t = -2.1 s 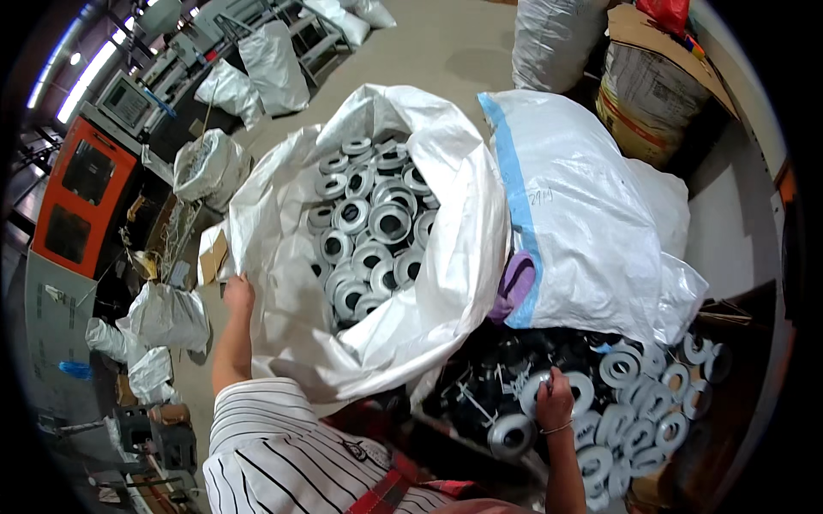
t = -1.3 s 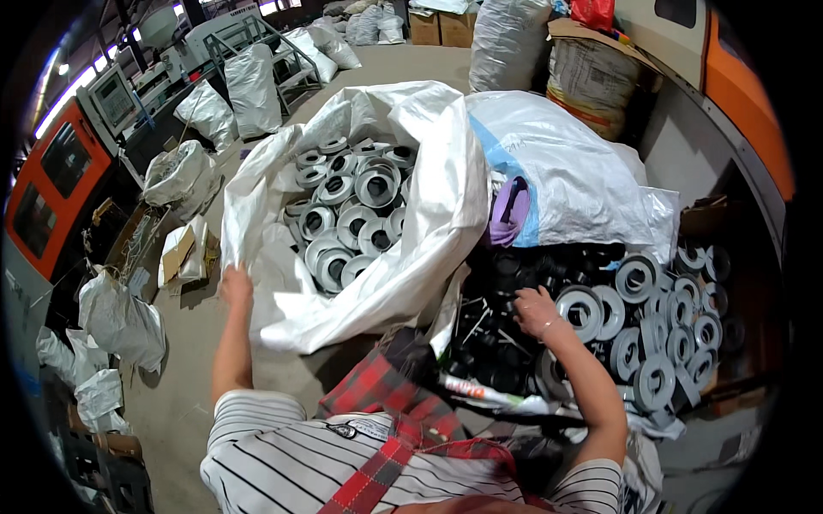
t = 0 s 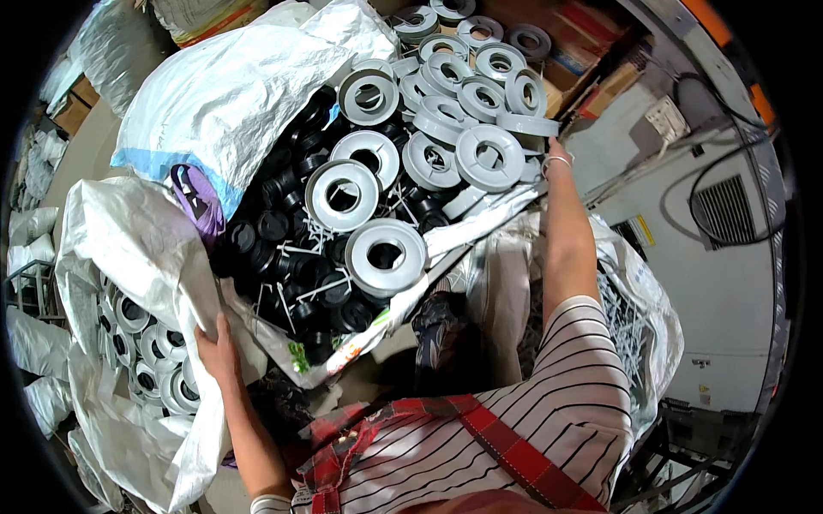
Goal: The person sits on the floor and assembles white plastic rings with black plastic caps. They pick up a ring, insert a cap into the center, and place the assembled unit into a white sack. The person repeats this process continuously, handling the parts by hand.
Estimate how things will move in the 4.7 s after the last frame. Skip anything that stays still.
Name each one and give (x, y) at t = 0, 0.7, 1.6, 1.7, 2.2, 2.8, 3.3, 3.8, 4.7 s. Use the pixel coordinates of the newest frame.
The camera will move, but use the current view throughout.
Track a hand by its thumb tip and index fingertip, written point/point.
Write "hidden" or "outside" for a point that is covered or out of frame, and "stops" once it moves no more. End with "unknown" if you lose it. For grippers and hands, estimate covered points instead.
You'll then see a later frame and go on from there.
large white woven sack: (141, 334) (136, 337) (146, 326) (147, 327) (140, 323) (135, 310) (137, 330) (141, 322) (143, 325)
left hand: (217, 316)/(203, 319) (213, 308)/(192, 319) (210, 309)/(188, 323) (210, 310)/(189, 325) (213, 302)/(191, 317) (207, 302)/(186, 317) (204, 300)/(183, 321) (207, 291)/(184, 306) (210, 286)/(188, 304)
right hand: (552, 135)/(550, 150) (401, 155)/(413, 149) (407, 87)/(431, 80) (409, 90)/(431, 85) (385, 126)/(400, 108) (430, 84)/(441, 74) (471, 117)/(477, 98) (360, 163)/(355, 129) (375, 153)/(392, 139)

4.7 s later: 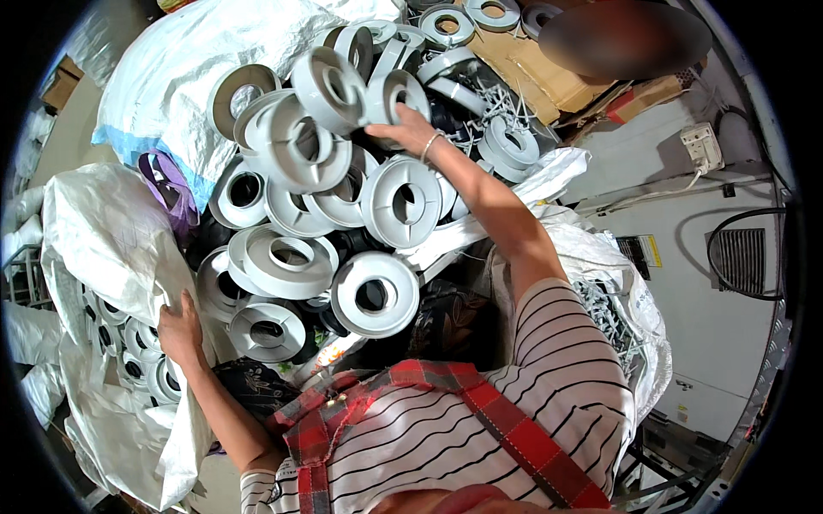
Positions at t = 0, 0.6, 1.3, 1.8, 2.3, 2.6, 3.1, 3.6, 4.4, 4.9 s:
large white woven sack: (126, 328) (128, 337) (146, 373) stops
grey-white plastic ring: hidden (377, 125) (291, 90) (310, 78) (334, 58) (343, 55) (349, 102) (225, 270) (257, 295) (248, 312)
grey-white plastic ring: (306, 144) (239, 195) stops
grey-white plastic ring: (374, 294) (374, 294) (374, 294) (374, 294) (374, 294) (374, 294) (374, 294) (374, 294) (328, 283) (329, 345)
left hand: (184, 295)/(165, 312) (184, 300)/(166, 318) (298, 479)/(290, 480) (358, 417)/(356, 424) (243, 465)/(244, 458) (187, 424)/(173, 407) (166, 406)/(159, 378) (176, 365)/(190, 346) (230, 370)/(237, 366) (228, 385)/(233, 378)
right hand: (366, 139)/(387, 120) (484, 165)/(501, 147) (285, 143)/(283, 94) (290, 114)/(289, 93) (299, 106)/(314, 91) (297, 122)/(324, 106) (332, 113)/(352, 132) (342, 349)/(311, 339) (332, 240)/(330, 231) (315, 294)/(317, 288)

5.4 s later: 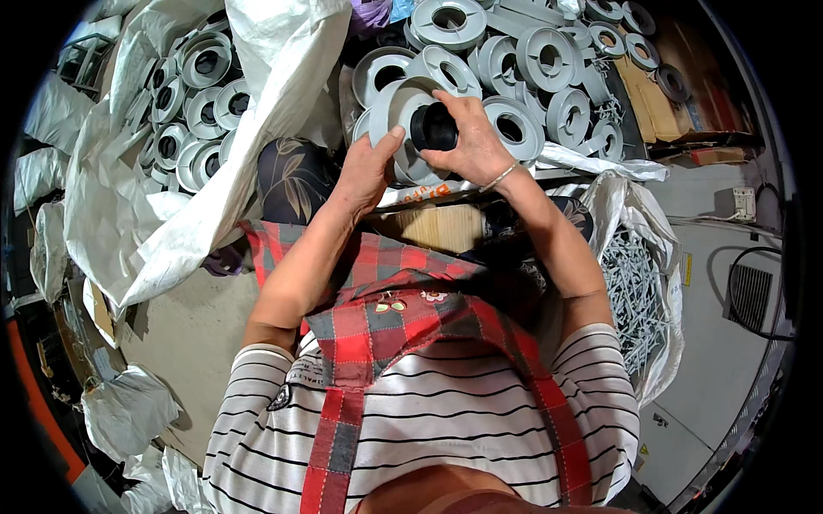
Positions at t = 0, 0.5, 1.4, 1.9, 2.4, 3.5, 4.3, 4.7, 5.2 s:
grey-white plastic ring: (411, 128) (423, 155) (160, 79) hidden hidden hidden hidden hidden hidden
grey-white plastic ring: (370, 131) (370, 131) (396, 136) (405, 119) (413, 145) (162, 76) hidden hidden hidden
grey-white plastic ring: (447, 75) (447, 75) (447, 75) (447, 75) (447, 75) (445, 59) (362, 110) (406, 104) (398, 106)
black plastic cap: (432, 127) (431, 157) (156, 72) hidden hidden hidden hidden hidden hidden
black plastic cap: hidden hidden (456, 162) (457, 126) (430, 145) (164, 78) hidden hidden hidden
black plastic cap: hidden hidden hidden hidden hidden hidden (449, 81) (423, 103) (412, 111)
left hand: (398, 127)/(409, 122) (400, 130)/(419, 141) (412, 156)/(398, 115) (421, 133)/(417, 125) (404, 128)/(410, 134) (316, 59)/(276, 37) (364, 108)/(366, 108) (396, 102)/(404, 101) (392, 112)/(397, 107)
right hand: (430, 150)/(440, 98) (456, 176)/(418, 141) (467, 163)/(471, 157) (469, 116)/(471, 107) (430, 169)/(431, 119) (439, 81)/(455, 62) (457, 74)/(461, 70) (418, 118)/(429, 81) (414, 113)/(420, 122)

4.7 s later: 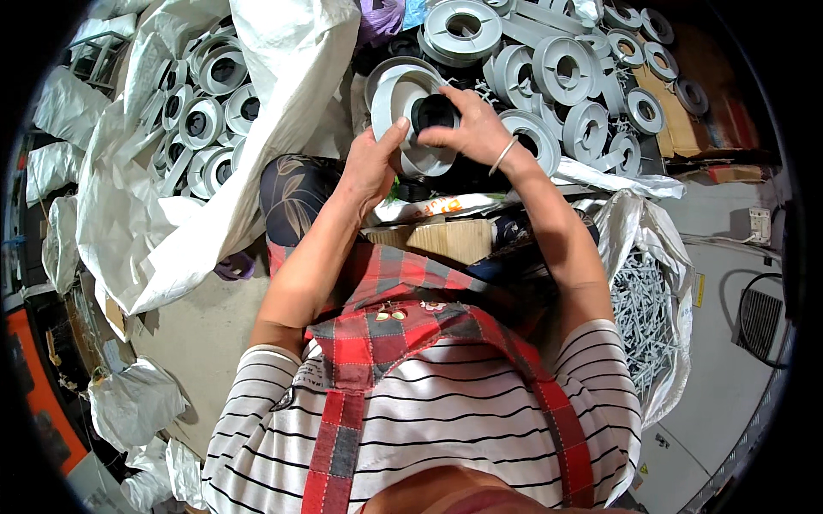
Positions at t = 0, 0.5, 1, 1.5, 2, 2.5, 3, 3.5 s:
grey-white plastic ring: (414, 121) (406, 123) outside hidden hidden hidden hidden hidden
grey-white plastic ring: (396, 80) (396, 80) (396, 80) (421, 82) (427, 108) (421, 130) (401, 104) (171, 17)
black plastic cap: (433, 118) (420, 127) (167, 10) hidden hidden hidden hidden hidden
black plastic cap: hidden hidden hidden (478, 94) (440, 110) (433, 137) (417, 109) (166, 21)
left hand: (404, 119)/(413, 116) (399, 130)/(405, 124) (309, 27)/(198, 17) (390, 90)/(389, 91) (410, 102)/(418, 103) (398, 109)/(411, 122) (394, 106)/(400, 100) (325, 43)/(303, 28)
right hand: (428, 134)/(440, 94) (423, 130)/(430, 137) (461, 115)/(463, 92) (472, 105)/(489, 77) (444, 133)/(444, 81) (454, 153)/(424, 118) (420, 125)/(430, 145) (461, 43)/(463, 26)

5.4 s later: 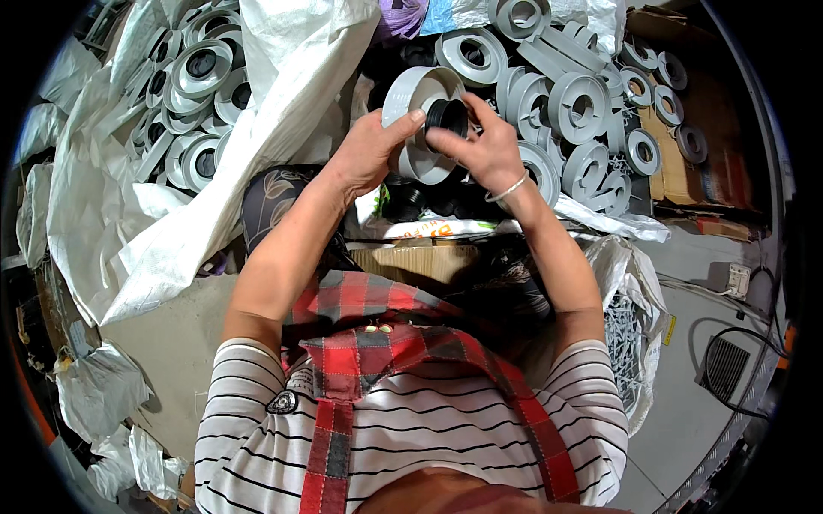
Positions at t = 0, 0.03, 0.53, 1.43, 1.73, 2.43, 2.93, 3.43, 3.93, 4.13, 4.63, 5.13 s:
grey-white plastic ring: (424, 123) (423, 125) (314, 5) hidden hidden hidden hidden hidden hidden hidden hidden hidden
grey-white plastic ring: (471, 55) (471, 55) (471, 55) (376, 105) (438, 119) (437, 127) (286, 16) hidden hidden hidden hidden hidden
grey-white plastic ring: (511, 94) (511, 94) (511, 94) (511, 94) (511, 94) (511, 94) (519, 92) (506, 80) (366, 99) (393, 103) (431, 134) (378, 36)
black plastic cap: hidden hidden hidden (449, 75) (459, 118) (462, 135) hidden hidden hidden hidden hidden hidden
black plastic cap: hidden hidden hidden hidden hidden hidden hidden hidden (416, 87) (417, 100) (448, 138) hidden
left hand: (417, 109)/(429, 117) (416, 107)/(427, 114) (365, 53)/(324, 11) (390, 89)/(383, 95) (420, 90)/(437, 101) (438, 116)/(443, 124) (383, 38)/(306, 4) (396, 83)/(385, 78) (379, 86)/(370, 92) (391, 85)/(404, 94) (420, 106)/(433, 122) (402, 75)/(385, 69)
right hand: (443, 135)/(454, 113) (445, 125)/(453, 128) (444, 81)/(458, 82) (445, 96)/(441, 83) (459, 113)/(468, 93) (451, 152)/(463, 115) (493, 99)/(525, 97) (555, 63)/(529, 65) (417, 101)/(416, 94) (428, 118)/(433, 112) (445, 157)/(453, 109) (445, 107)/(450, 116)

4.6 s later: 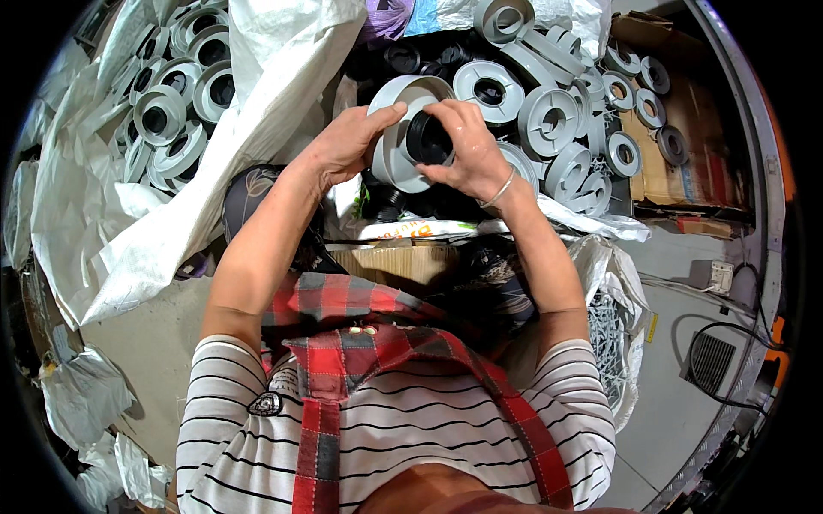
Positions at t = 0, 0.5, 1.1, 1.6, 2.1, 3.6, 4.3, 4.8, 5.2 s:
grey-white plastic ring: (411, 132) (364, 33) hidden hidden hidden hidden hidden hidden hidden
grey-white plastic ring: (487, 93) (487, 93) (418, 97) (387, 104) (419, 122) hidden hidden hidden hidden
grey-white plastic ring: (504, 19) (504, 19) (504, 19) (504, 19) (504, 19) (362, 97) (431, 106) outside hidden
grey-white plastic ring: hidden hidden (518, 62) (518, 62) (518, 62) (518, 62) (518, 62) (524, 56) (481, 31)
black plastic cap: hidden hidden hidden (426, 79) (435, 126) hidden hidden hidden hidden
black plastic cap: hidden hidden hidden hidden hidden (399, 59) (450, 97) hidden hidden
left hand: (401, 105)/(413, 121) (384, 73)/(368, 68) (372, 80)/(375, 81) (384, 84)/(394, 89) (410, 104)/(420, 112) (386, 66)/(382, 81) (422, 66)/(434, 81) outside (402, 54)/(380, 66)
right hand: (425, 156)/(434, 108) (426, 107)/(430, 116) (464, 50)/(440, 55) (430, 100)/(441, 79) (439, 152)/(435, 96) (391, 75)/(415, 41) (466, 127)/(435, 71) (501, 51)/(523, 44) (486, 75)/(486, 50)

